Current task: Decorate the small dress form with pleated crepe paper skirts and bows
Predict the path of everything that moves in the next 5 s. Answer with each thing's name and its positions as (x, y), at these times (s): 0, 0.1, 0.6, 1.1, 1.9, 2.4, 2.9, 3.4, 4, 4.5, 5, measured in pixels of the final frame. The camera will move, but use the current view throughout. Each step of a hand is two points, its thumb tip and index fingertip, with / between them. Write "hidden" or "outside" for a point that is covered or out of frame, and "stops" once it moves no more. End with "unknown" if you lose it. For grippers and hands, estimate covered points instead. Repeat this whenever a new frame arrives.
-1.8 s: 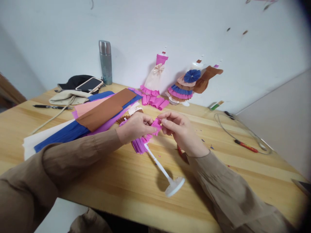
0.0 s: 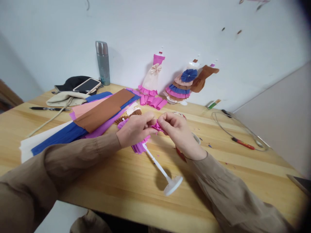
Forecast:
left hand: (156, 130)/(150, 128) (157, 130)/(150, 126) (159, 130)/(155, 129) (159, 129)/(155, 130) (159, 132)/(156, 134) (157, 129)/(155, 131) (158, 131)/(154, 134) (160, 128)/(158, 128) (158, 128)/(156, 115) (161, 128)/(152, 131) (159, 121)/(150, 127)
right hand: (156, 119)/(162, 127) (157, 118)/(162, 126) (156, 120)/(160, 127) (157, 121)/(157, 121) (155, 124)/(159, 127) (153, 127)/(157, 128) (157, 125)/(160, 128) (158, 123)/(161, 127) (161, 119)/(164, 124) (159, 120)/(161, 125) (159, 119)/(161, 126)

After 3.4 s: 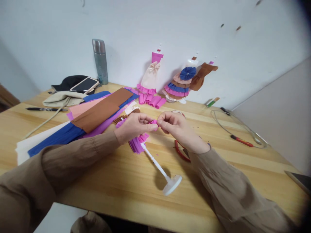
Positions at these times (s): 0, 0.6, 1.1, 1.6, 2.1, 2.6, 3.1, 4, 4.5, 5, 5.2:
small pink crepe paper piece: (154, 123) (156, 123) (155, 124) (151, 123) (155, 120) (156, 118) (154, 117) (150, 119) (150, 116) (149, 111) (149, 110)
left hand: (159, 127)/(156, 127) (157, 127)/(154, 114) (160, 127)/(150, 130) (157, 120)/(148, 126) (156, 124)/(149, 128) (155, 121)/(147, 127) (154, 120)/(147, 127) (154, 119)/(149, 126) (153, 112)/(150, 123) (157, 112)/(148, 119) (156, 112)/(148, 119)
right hand: (157, 122)/(160, 126) (159, 118)/(162, 123) (158, 119)/(160, 124) (158, 118)/(159, 125) (160, 115)/(162, 120) (160, 112)/(162, 118) (158, 112)/(160, 117) (156, 121)/(155, 126) (157, 120)/(150, 121) (156, 124)/(147, 114) (157, 123)/(148, 113)

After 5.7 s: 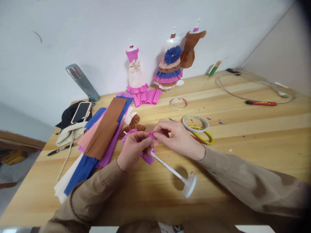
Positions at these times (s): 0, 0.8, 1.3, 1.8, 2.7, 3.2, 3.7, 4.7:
right hand: (153, 133)/(155, 139) (151, 133)/(155, 136) (151, 133)/(155, 135) (156, 134)/(151, 136) (159, 135)/(154, 140) (157, 135)/(152, 139) (155, 136)/(157, 141) (206, 127)/(196, 127)

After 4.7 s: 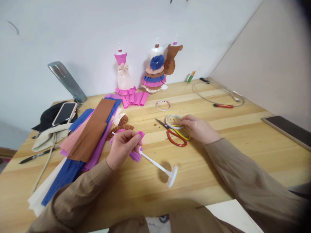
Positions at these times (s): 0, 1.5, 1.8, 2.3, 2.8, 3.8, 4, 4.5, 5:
small pink crepe paper piece: (140, 135) (148, 132) (153, 130) (154, 130) (147, 122) (148, 124) (147, 123) (147, 125) (148, 125)
scissors with red and yellow handles: (173, 132) (164, 122) (161, 124) (161, 123) (164, 133) (163, 135) (162, 135) (161, 135) (163, 128)
white tape roll: (175, 122) (179, 114) stops
left hand: (144, 134)/(141, 144) (151, 131)/(148, 141) (157, 131)/(152, 140) (159, 133)/(156, 136) (151, 121)/(148, 126) (151, 125)/(150, 128) stops
right hand: (186, 126)/(178, 126) (159, 136)/(157, 121) (152, 137)/(157, 121) (153, 133)/(157, 121) (160, 145)/(160, 133) (154, 145)/(155, 138) (153, 145)/(156, 140) (153, 142)/(153, 137) (154, 138)/(156, 130)

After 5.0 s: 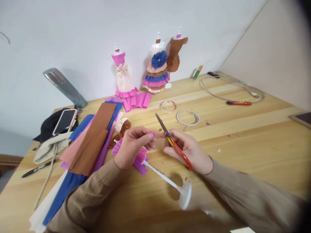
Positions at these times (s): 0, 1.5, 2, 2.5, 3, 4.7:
small pink crepe paper piece: (152, 136) (161, 145) (159, 147) (161, 144) (164, 146) (142, 129)
scissors with red and yellow handles: (171, 139) (182, 137) (176, 142) (181, 139) (181, 139) (164, 136)
left hand: (157, 135)/(155, 139) (171, 151)/(164, 147) (161, 152)/(158, 155) (170, 151)/(163, 149) (173, 157)/(165, 151) (146, 132)/(147, 135)
right hand: (160, 151)/(162, 140) (163, 144)/(170, 132) (161, 151)/(165, 135) (163, 148)/(169, 132) (163, 145)/(169, 132) (155, 152)/(148, 136)

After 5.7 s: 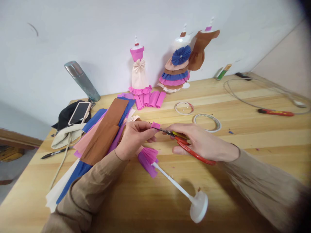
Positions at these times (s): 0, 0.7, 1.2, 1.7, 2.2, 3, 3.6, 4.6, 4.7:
scissors with red and yellow handles: (177, 138) (175, 139) (175, 136) (174, 136) (174, 137) (174, 137) (175, 135) (178, 148) (177, 148)
left hand: (162, 129)/(160, 133) (159, 131)/(158, 135) (156, 127)/(156, 133) (159, 128)/(158, 134) stops
right hand: (167, 152)/(161, 135) (165, 148)/(159, 140) (165, 144)/(164, 140) (164, 144)/(162, 141) (163, 143)/(164, 142) (164, 143)/(163, 141) (166, 142)/(167, 137) (183, 152)/(171, 141) (180, 149)/(174, 142)

